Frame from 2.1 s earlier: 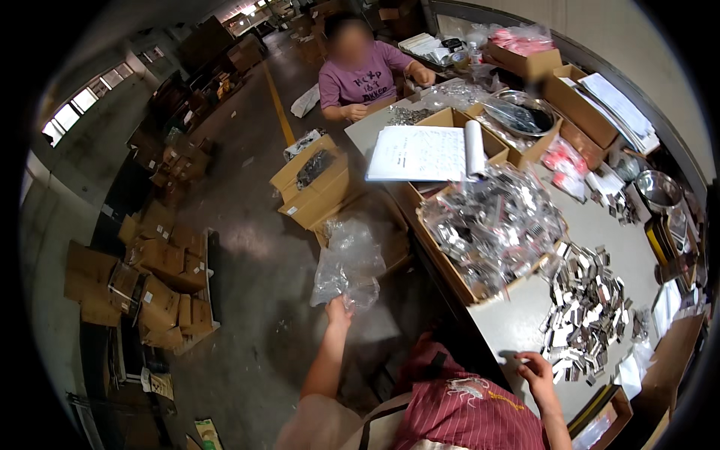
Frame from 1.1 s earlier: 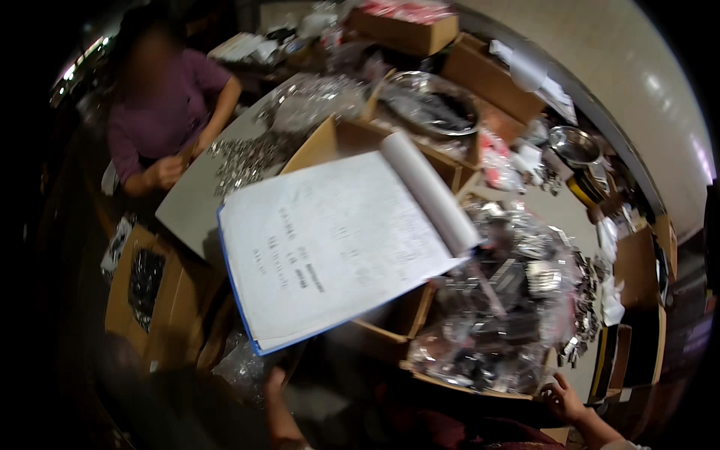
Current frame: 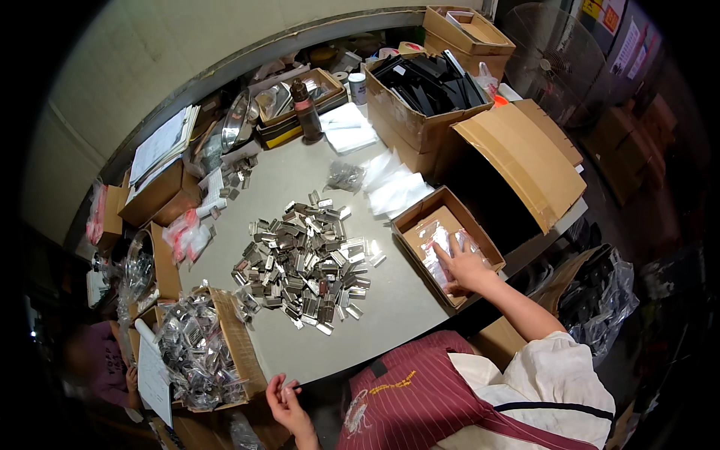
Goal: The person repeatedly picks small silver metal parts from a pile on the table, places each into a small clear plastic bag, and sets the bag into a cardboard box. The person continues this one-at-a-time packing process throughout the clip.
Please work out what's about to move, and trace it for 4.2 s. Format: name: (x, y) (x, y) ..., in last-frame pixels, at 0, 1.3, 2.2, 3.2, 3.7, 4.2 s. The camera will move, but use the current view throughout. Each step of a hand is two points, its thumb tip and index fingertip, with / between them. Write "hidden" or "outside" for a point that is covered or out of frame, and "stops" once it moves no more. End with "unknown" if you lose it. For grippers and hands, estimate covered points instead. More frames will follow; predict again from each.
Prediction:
small clear zip bag: (448, 254) (461, 253) (348, 285) hidden hidden hidden
left hand: (285, 389)/(278, 379) (297, 388)/(296, 380) (351, 307)/(334, 282) (325, 322)/(313, 322) (325, 329)/(320, 318) (326, 313)/(317, 308)
right hand: (447, 283)/(440, 241) (456, 249)/(455, 227) (374, 275)/(369, 258) (335, 327)/(316, 322) (351, 343)/(327, 338) (358, 299)/(356, 254)

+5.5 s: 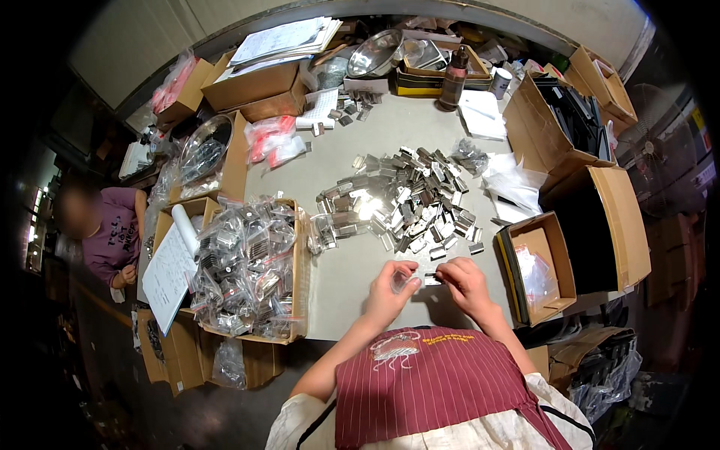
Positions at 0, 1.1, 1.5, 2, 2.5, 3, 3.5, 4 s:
small clear zip bag: (402, 281) (367, 294) (371, 280) (357, 303) (363, 300) (378, 296) (395, 269) (402, 284)
stack of silver metal clips: (432, 279) (372, 288) (379, 270) (365, 294) (370, 292) (386, 289) (403, 260) (413, 276)
left hand: (417, 281)/(407, 275) (384, 296)/(373, 277) (389, 282)/(378, 263) (374, 300)/(364, 286) (381, 300)/(370, 284) (397, 299)/(386, 280) (412, 271)/(403, 247) (417, 288)/(409, 263)
right hand: (446, 277)/(443, 272) (410, 271)/(414, 267) (415, 273)/(409, 264) (402, 300)/(406, 273) (440, 275)/(439, 262) (415, 271)/(424, 268) (437, 265)/(436, 256) (418, 268)/(417, 258)

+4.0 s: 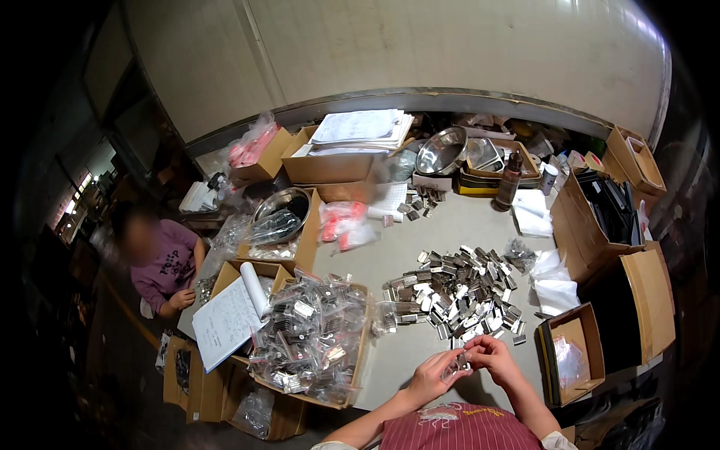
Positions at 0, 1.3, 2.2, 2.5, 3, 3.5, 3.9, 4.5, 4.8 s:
small clear zip bag: (452, 368) (424, 379) (403, 354) (436, 360) (421, 383) (426, 375) (428, 376) (424, 379) (422, 371)
stack of silver metal clips: (462, 361) (430, 371) (411, 344) (449, 351) (431, 376) (439, 365) (443, 367) (435, 371) (431, 361)
left hand: (465, 372)/(461, 350) (432, 380)/(424, 363) (419, 353)/(408, 335) (449, 362)/(442, 336) (437, 385)/(432, 368) (439, 375)/(433, 356) (440, 377)/(436, 359) (438, 383)/(432, 364) (433, 368)/(428, 350)
right hand: (468, 354)/(467, 346) (405, 291)/(399, 273) (452, 314)/(452, 314) (459, 345)/(456, 333) (460, 360)/(469, 356) (460, 358)/(459, 361) (454, 365)/(453, 366) (479, 347)/(481, 342) (480, 354)/(479, 350)

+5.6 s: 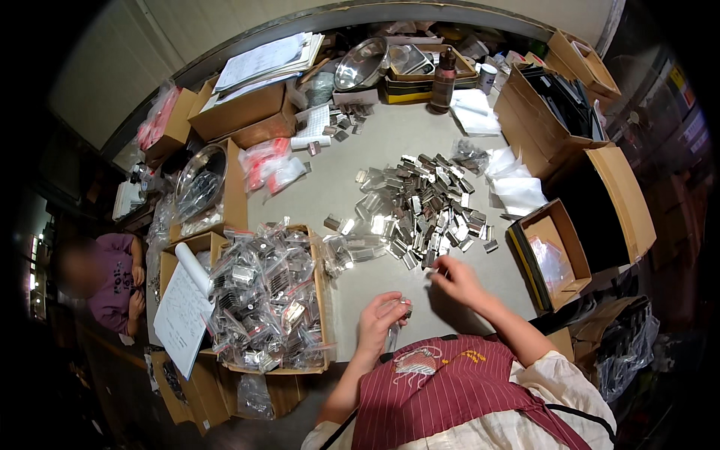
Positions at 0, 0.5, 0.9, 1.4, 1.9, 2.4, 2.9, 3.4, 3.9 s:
small clear zip bag: (394, 331) (391, 330) (392, 332) (395, 320) (414, 304) (402, 307) (413, 310) (404, 303) (401, 300)
stack of silver metal clips: (405, 307) (400, 307) (399, 310) (404, 300) (425, 289) (414, 289) (424, 302) (418, 293) (409, 286)
left hand: (402, 308)/(401, 295) (398, 304)/(390, 292) (397, 308)/(390, 296) (407, 304)/(396, 289) (429, 298)/(417, 279) (421, 300)/(407, 279) (427, 308)/(422, 290) (423, 301)/(415, 287) (419, 294)/(408, 278)
right hand: (431, 280)/(436, 269) (441, 260)/(457, 251) (488, 253)/(488, 241) (443, 265)/(446, 260) (432, 286)/(433, 287) (438, 274)/(432, 277) (436, 293)/(430, 289) (468, 263)/(472, 267) (433, 273)/(438, 277)

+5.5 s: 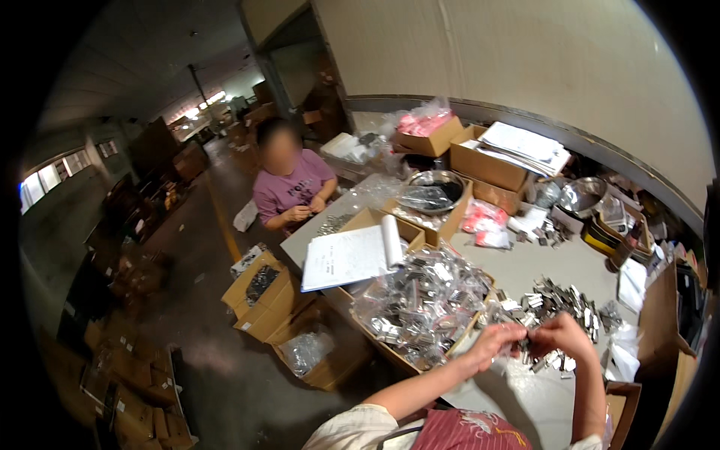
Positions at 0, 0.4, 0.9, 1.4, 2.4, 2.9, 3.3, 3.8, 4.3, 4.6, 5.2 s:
small clear zip bag: (503, 355) (505, 319) (503, 338) (500, 374) (496, 387) (492, 387) (492, 388) (490, 393) stops
stack of silver metal clips: (525, 340) (530, 308) (529, 336) (528, 367) (524, 374) (518, 371) (518, 373) (504, 389) (513, 391) (515, 386) (518, 389)
left hand: (520, 331)/(524, 331) (519, 297)/(525, 301) (530, 321)/(532, 321) (528, 354)/(529, 351) (520, 365)/(523, 361) (512, 361)/(517, 361) (514, 365)/(517, 364) (508, 377)/(509, 379) (517, 380)/(519, 382) (513, 377)/(517, 379) (513, 382)/(517, 376)
right hand: (530, 334)/(532, 344) (544, 299)/(537, 306) (539, 332)/(535, 334) (534, 372)/(530, 365) (526, 383)/(526, 376) (523, 380)/(522, 376) (518, 380)/(519, 376) (559, 384)/(562, 376) (541, 381)/(537, 385) (526, 387)/(528, 383) (526, 389)/(524, 386)

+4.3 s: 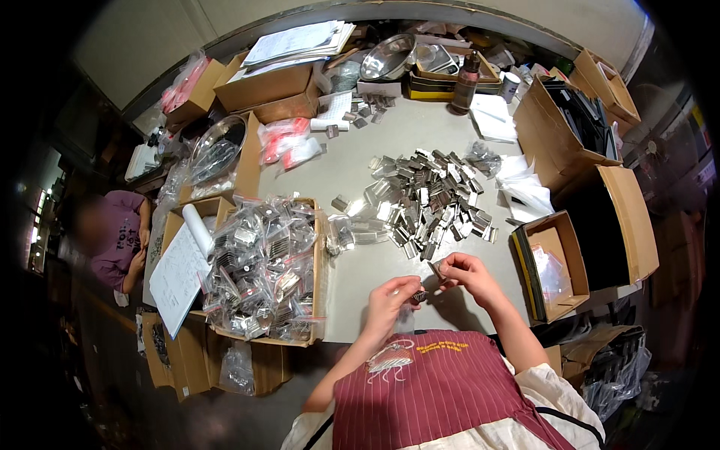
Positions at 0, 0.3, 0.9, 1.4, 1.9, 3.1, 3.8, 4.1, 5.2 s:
right hand: (443, 267)/(442, 271) (429, 284)/(428, 278) (430, 288)/(426, 285) (422, 286)/(418, 282) (424, 299)/(419, 293) (429, 295)/(419, 291) (426, 300)/(421, 294) (427, 300)/(423, 294) (415, 301)/(422, 291)

